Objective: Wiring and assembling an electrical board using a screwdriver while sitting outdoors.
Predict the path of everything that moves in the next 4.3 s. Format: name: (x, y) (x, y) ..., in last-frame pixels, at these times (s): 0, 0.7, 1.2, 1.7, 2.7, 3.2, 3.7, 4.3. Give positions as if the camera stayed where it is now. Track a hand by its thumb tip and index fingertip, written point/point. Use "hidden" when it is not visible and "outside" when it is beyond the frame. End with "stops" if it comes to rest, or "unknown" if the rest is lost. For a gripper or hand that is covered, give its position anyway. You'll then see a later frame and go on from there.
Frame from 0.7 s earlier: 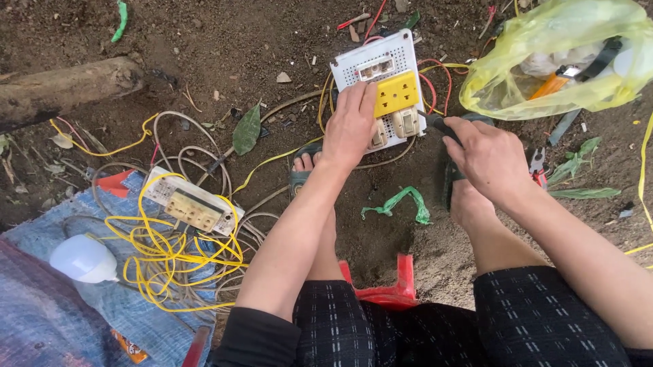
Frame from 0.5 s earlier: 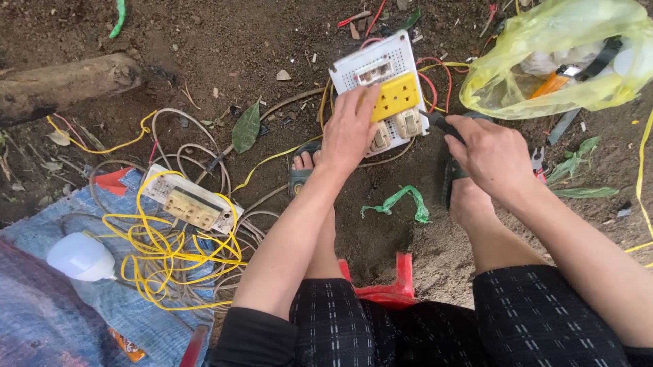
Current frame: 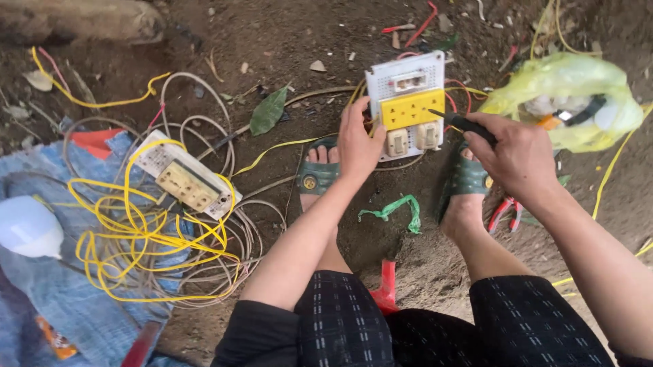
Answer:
white electrical board with yellow socket: (408, 105) (412, 100) (408, 99) (410, 98) (406, 88) stops
black-handled screwdriver: (464, 123) (463, 112) (445, 108) (449, 105) (452, 107) (467, 111) (463, 111) (461, 111)
left hand: (381, 127)/(369, 101) (387, 142)/(383, 116) (400, 143)/(378, 96) (399, 140)/(383, 97) (416, 109)/(470, 84) (450, 118)/(469, 111) (461, 125)/(450, 109) (452, 117)/(452, 111)
right hand: (471, 136)/(470, 119) (468, 116)/(478, 106) (476, 121)/(453, 106) (461, 106)/(473, 107) (460, 111)/(465, 106) (462, 119)/(481, 112) (453, 123)/(472, 105) (452, 119)/(471, 109)

